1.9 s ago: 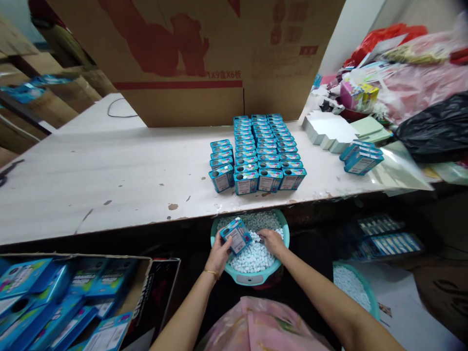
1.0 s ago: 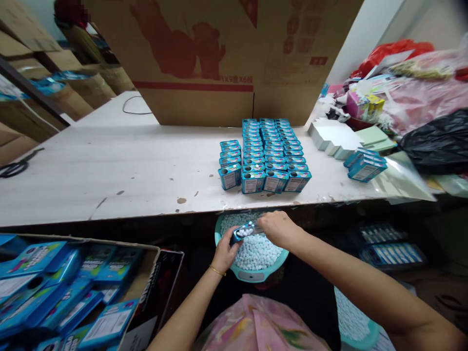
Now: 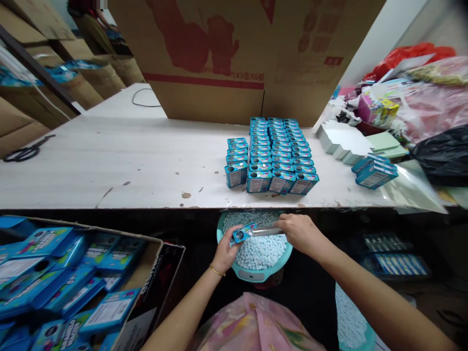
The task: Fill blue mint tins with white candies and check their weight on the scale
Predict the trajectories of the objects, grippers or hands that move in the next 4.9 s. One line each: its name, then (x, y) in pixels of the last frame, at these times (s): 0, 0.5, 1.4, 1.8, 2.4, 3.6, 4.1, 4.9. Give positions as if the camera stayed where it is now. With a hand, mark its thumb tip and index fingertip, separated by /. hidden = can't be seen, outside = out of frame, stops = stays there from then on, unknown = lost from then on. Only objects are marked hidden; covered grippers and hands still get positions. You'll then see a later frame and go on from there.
metal scoop: (266, 231) (267, 233) (274, 235) (262, 238) (257, 233) (274, 243) stops
blue mint tin: (243, 234) (242, 235) (224, 231) (221, 232) (240, 235) (236, 177) stops
blue mint tin: (112, 310) (112, 310) (112, 310) (112, 310) (112, 310) (112, 310) (112, 310) (130, 276)
left hand: (241, 241)/(242, 227) (240, 244)/(241, 230) (224, 237)/(220, 226) (221, 239)/(218, 228) (238, 242)/(239, 229) (113, 277)/(104, 276) unknown
right hand: (289, 227)/(278, 229) (284, 231)/(275, 232) (286, 236)/(279, 238) (272, 236)/(265, 236) (273, 234)/(269, 238) (285, 250)/(282, 245) unknown

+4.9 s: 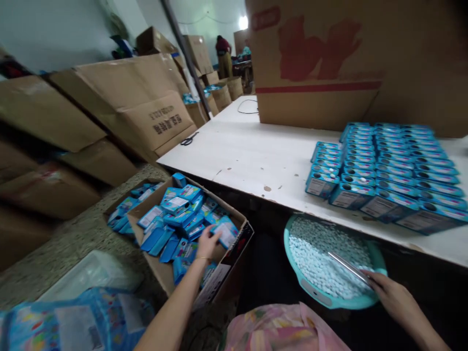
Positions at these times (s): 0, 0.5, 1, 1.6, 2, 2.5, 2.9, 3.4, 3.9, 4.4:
metal scoop: (351, 270) (350, 262) (331, 250) (341, 244) (347, 244) (337, 257) (337, 246) (340, 245) (342, 244) (334, 252)
blue mint tin: (225, 232) (306, 244) (310, 239) (319, 239) (318, 238) (318, 242) (306, 235) (320, 241) (324, 240) (317, 241)
left hand: (220, 231)/(217, 225) (299, 234)/(297, 233) (304, 232)/(301, 227) (320, 246)/(320, 235) (318, 245)/(316, 233) (312, 235)/(307, 229) (304, 237)/(299, 226) (321, 249)/(321, 236) (322, 247)/(320, 234) (312, 234)/(305, 229)
right hand: (367, 278)/(358, 272) (368, 273)/(358, 267) (345, 257)/(332, 249) (370, 251)/(354, 249) (381, 252)/(371, 254) (344, 261)/(334, 256) (359, 256)/(347, 252) (362, 248)/(354, 249) (366, 250)/(360, 253) (344, 260)/(335, 256)

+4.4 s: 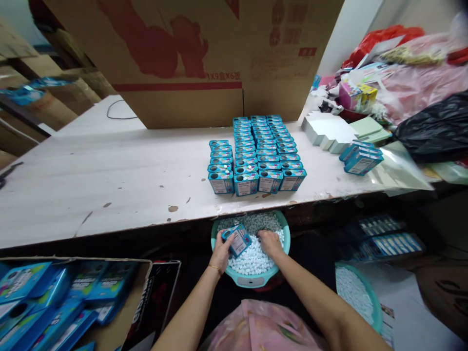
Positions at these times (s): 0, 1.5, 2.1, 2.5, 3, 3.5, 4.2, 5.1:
metal scoop: (257, 235) (263, 240) (257, 234) (256, 234) (261, 228) (260, 226) (268, 236) (211, 152)
blue mint tin: (237, 240) (229, 241) (226, 241) (240, 237) (237, 239) (232, 235) (221, 192) (224, 187)
left hand: (232, 235)/(227, 231) (227, 238)/(222, 233) (223, 241)/(217, 233) (242, 244)/(238, 232) (239, 245)/(234, 234) (231, 240)/(225, 229) (217, 193)/(210, 180) (230, 196)/(226, 169)
right hand: (265, 238)/(259, 238) (274, 238)/(268, 239) (271, 233)/(266, 234) (271, 230)/(266, 234) (279, 226)/(274, 229) (280, 226)/(274, 228) (287, 235)/(278, 237) (222, 160)/(224, 156)

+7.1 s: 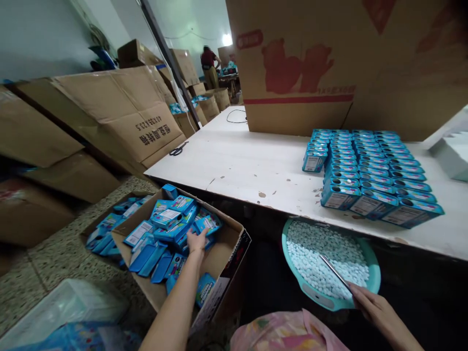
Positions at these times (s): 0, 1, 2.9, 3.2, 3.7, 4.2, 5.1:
metal scoop: (336, 274) (359, 270) (351, 245) (331, 255) (339, 244) (334, 241) (326, 249)
blue mint tin: hidden (281, 287) (308, 238) (313, 244) (303, 237) (308, 240) (305, 235)
right hand: (351, 290)/(344, 292) (387, 284)/(368, 273) (382, 260)/(370, 255) (337, 263)/(331, 255) (359, 258)/(349, 246) (355, 248)/(346, 244) (340, 263)/(335, 253)

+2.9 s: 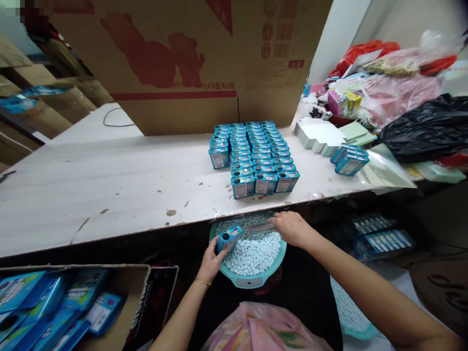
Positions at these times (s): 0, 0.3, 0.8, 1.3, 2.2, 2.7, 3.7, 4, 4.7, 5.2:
metal scoop: (258, 228) (255, 240) (253, 230) (243, 234) (249, 237) (246, 234) (253, 240) (251, 238) (243, 237) (262, 240)
blue mint tin: (229, 238) (236, 240) (223, 240) (229, 240) (224, 237) (230, 240) (238, 239) (224, 238) (234, 241) (229, 240)
left hand: (228, 247)/(224, 236) (235, 243)/(232, 236) (222, 248)/(218, 237) (230, 247)/(230, 235) (223, 244)/(221, 235) (230, 247)/(228, 235) (237, 242)/(233, 234) (222, 247)/(220, 236) (232, 249)/(231, 237) (228, 249)/(225, 238)
right hand: (277, 229)/(271, 229) (259, 244)/(255, 239) (266, 235)/(260, 228) (257, 232)/(253, 231) (261, 243)/(256, 236) (262, 236)/(255, 231) (258, 245)/(251, 239) (263, 244)/(258, 236) (259, 239)/(256, 239) (270, 242)/(265, 240)

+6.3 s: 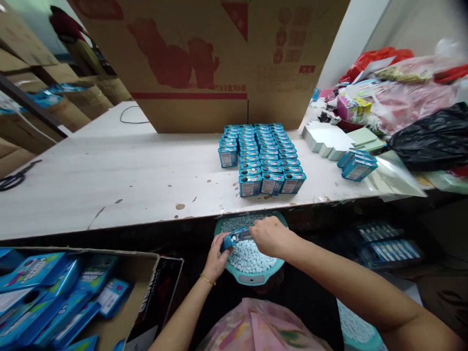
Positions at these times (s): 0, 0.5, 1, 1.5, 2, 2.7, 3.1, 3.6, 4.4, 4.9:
metal scoop: (244, 234) (270, 223) (268, 238) (259, 244) (270, 246) (277, 241) (260, 239) (258, 227) (253, 232) (258, 241)
blue mint tin: (232, 240) (221, 182) (230, 162) stops
blue mint tin: hidden hidden outside outside (68, 343) (214, 327) (184, 324) (227, 243) (238, 237) (241, 237)
left hand: (231, 247)/(232, 235) (218, 185)/(216, 176) (133, 219)/(126, 214) outside outside/(72, 323) (223, 329)/(232, 293) (198, 315)/(210, 279) (234, 252)/(231, 234) (241, 246)/(240, 229) (241, 235)/(237, 231)
right hand: (259, 236)/(257, 238) (289, 233)/(282, 225) (279, 249)/(276, 240) (270, 253)/(268, 243) (279, 252)/(276, 245) (286, 244)/(281, 240) (257, 244)/(256, 240) (271, 233)/(265, 227) (268, 233)/(268, 232) (259, 244)/(256, 239)

